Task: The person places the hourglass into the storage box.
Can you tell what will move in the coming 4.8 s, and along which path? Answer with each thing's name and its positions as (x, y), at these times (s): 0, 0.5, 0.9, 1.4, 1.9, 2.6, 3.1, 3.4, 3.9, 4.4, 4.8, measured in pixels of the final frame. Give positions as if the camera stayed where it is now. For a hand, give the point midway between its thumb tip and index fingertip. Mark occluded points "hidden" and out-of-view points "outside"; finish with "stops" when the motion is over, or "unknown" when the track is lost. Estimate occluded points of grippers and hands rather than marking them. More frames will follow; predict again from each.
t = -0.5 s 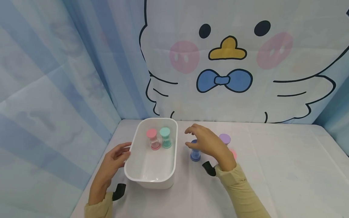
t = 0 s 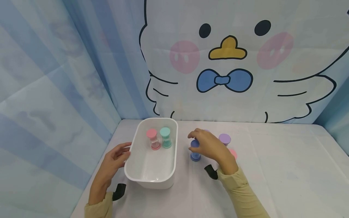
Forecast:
blue hourglass: (195, 151) (196, 150) (196, 151) (194, 148) (193, 142) (186, 134) (184, 132) (181, 130) (170, 131) (164, 132) (159, 135)
right hand: (190, 144) (191, 147) (191, 146) (190, 142) (189, 137) (182, 127) (178, 126) (175, 124) (164, 125) (158, 126) (153, 129)

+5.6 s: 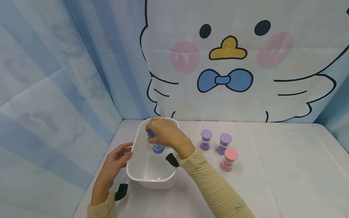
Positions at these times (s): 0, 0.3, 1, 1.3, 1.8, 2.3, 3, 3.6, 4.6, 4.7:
blue hourglass: (155, 142) (154, 144) (153, 149) (152, 150) (153, 152) stops
right hand: (149, 136) (148, 138) (147, 143) (146, 145) (147, 147) (150, 148) (149, 146) (151, 143) (167, 136) (168, 135)

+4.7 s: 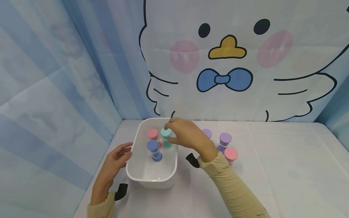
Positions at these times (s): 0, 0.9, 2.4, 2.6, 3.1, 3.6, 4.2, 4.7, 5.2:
purple hourglass: (207, 135) (207, 135) (206, 140) (206, 140) (203, 138) (202, 136) (199, 135) (195, 133) (193, 132)
right hand: (168, 135) (185, 134) (203, 134) (203, 134) (202, 131) (200, 129) (197, 128) (195, 127) (192, 126)

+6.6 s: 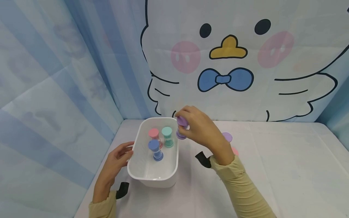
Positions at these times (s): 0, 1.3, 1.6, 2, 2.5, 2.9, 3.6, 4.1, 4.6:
purple hourglass: (182, 128) (166, 134) (165, 136) (164, 138) (164, 142) (165, 144) (166, 148) stops
right hand: (179, 123) (163, 128) (161, 131) (160, 133) (160, 135) (161, 140) (161, 143) (163, 143) (160, 139)

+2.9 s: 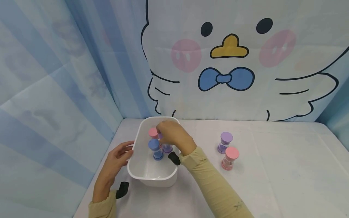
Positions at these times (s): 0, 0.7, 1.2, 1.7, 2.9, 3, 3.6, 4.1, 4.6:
right hand: (161, 139) (162, 142) (163, 143) (160, 138) (173, 136) (175, 137) (190, 138) (199, 141) (211, 145)

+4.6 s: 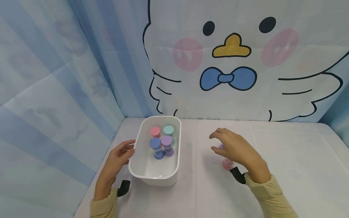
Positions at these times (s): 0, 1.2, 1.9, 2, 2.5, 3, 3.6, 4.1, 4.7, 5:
pink hourglass: (228, 163) (231, 159) (232, 159) (231, 158) (227, 157) (221, 151) (209, 147) (200, 144) (190, 142) (188, 142)
right hand: (212, 144) (227, 151) (228, 152) (228, 152) (225, 149) (218, 145) (207, 143) (199, 140) (191, 137) (190, 136)

